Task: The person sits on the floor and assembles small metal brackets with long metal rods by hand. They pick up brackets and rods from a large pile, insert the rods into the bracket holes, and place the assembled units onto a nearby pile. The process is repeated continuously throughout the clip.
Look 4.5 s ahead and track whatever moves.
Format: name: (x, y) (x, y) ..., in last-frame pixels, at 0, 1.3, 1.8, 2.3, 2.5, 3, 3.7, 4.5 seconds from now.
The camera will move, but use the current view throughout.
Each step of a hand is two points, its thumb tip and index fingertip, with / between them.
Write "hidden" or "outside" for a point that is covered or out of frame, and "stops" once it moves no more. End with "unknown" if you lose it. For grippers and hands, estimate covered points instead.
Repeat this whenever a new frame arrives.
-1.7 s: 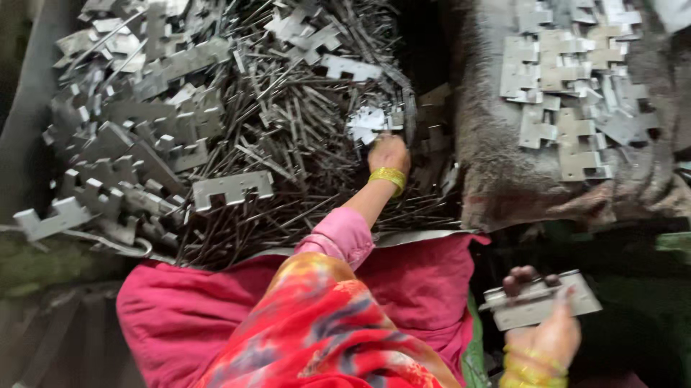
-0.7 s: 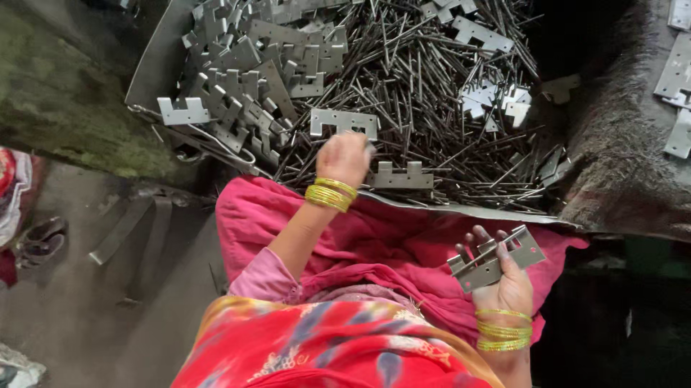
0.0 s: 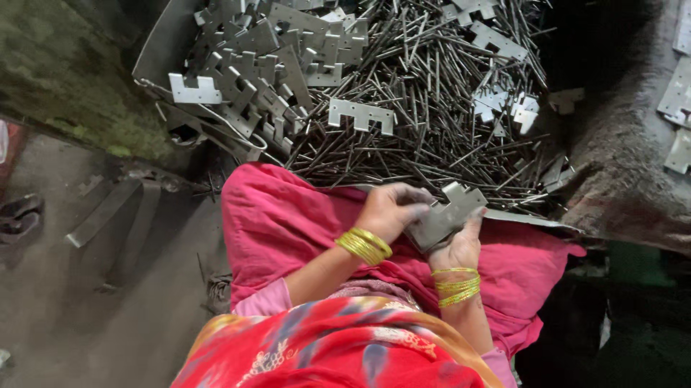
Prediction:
notched metal bracket with rod: (443, 223) (690, 63) outside outside outside outside hidden hidden
small notched metal bracket: (456, 205) outside hidden hidden hidden hidden hidden hidden
notched metal bracket: (362, 114) (373, 148) (474, 190) (519, 153) (471, 155) (558, 194) (516, 185) (412, 190)
small notched metal bracket: hidden hidden hidden hidden hidden (531, 117) (494, 147) (393, 190)
left hand: (426, 208)/(425, 197) (353, 158)/(364, 145) (444, 185)/(469, 172) (399, 184)/(400, 166) (401, 184)/(402, 169) (530, 135)/(536, 126) (522, 136)/(524, 122) (382, 206)/(385, 195)
right hand: (475, 207)/(452, 193) (680, 81)/outside (503, 168)/(456, 165) (516, 134)/(507, 121) (482, 145)/(484, 134) (566, 179)/(556, 175) (538, 169)/(533, 159) (410, 180)/(422, 151)

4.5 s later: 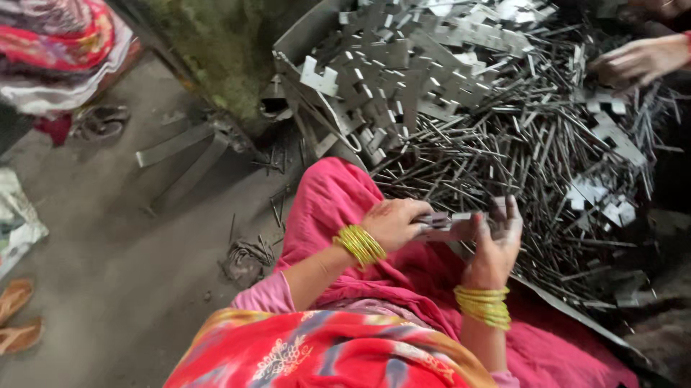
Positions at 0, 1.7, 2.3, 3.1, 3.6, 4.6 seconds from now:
notched metal bracket: (456, 227) outside stops
small notched metal bracket: (436, 221) outside outside outside outside hidden
notched metal bracket: hidden (508, 189) (582, 192) (646, 358) (619, 350) (620, 357)
left hand: (428, 231)/(432, 221) (475, 181)/(480, 171) (473, 225)/(475, 220) (620, 232)/(624, 228) (603, 219)/(606, 209) (618, 242)/(612, 244)
right hand: (467, 216)/(488, 195) (610, 256)/(609, 230) (566, 187)/(570, 190) (676, 355)/(658, 341) (645, 350)/(634, 345) (652, 346)/(645, 346)

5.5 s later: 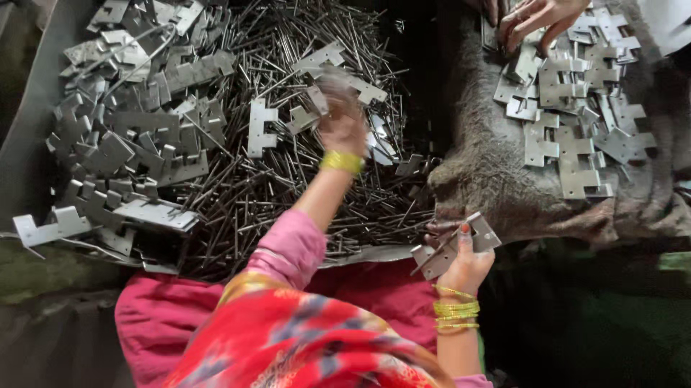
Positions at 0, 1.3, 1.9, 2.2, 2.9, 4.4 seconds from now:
notched metal bracket: (456, 247) (457, 250) (459, 239) (451, 243) (352, 230) (295, 264)
narrow notched metal bracket: hidden (342, 107) (271, 84) stops
small notched metal bracket: hidden hidden hidden hidden (215, 215) (250, 233)
left hand: (354, 116)/(338, 90) (336, 113)/(331, 92) (440, 141)/(440, 138) (425, 137)/(424, 136) (224, 199)/(221, 187) (266, 214)/(270, 208)
right hand: (464, 222)/(465, 218) (465, 225)/(465, 221) (465, 227)/(463, 222) (466, 221)/(468, 218) (374, 204)/(369, 194) (332, 257)/(329, 242)

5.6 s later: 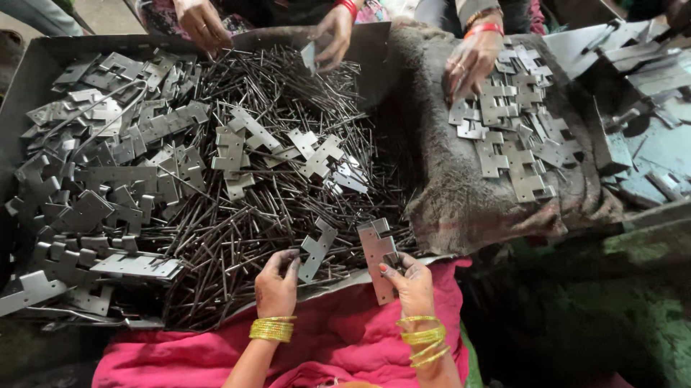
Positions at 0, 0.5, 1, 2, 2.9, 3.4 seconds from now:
notched metal bracket: (378, 260) (408, 220) (456, 133) (461, 116) stops
small notched metal bracket: (387, 246) (417, 206) (466, 124) (462, 115) (462, 115) hidden
notched metal bracket: (316, 249) (317, 249) (319, 247) (341, 225) (430, 218) (356, 254)
small notched metal bracket: (322, 156) (322, 156) (322, 156) (322, 156) (325, 153) (300, 203)
left hand: (296, 261)/(294, 255) (299, 265)/(297, 251) (301, 265)/(300, 252) (305, 261)/(292, 245) (317, 168)/(312, 154) (302, 200)/(296, 194)
right hand: (382, 267)/(385, 254) (407, 227)/(412, 215) (454, 145)/(467, 138) (339, 207)/(334, 201) (421, 208)/(420, 206) (354, 241)/(348, 232)

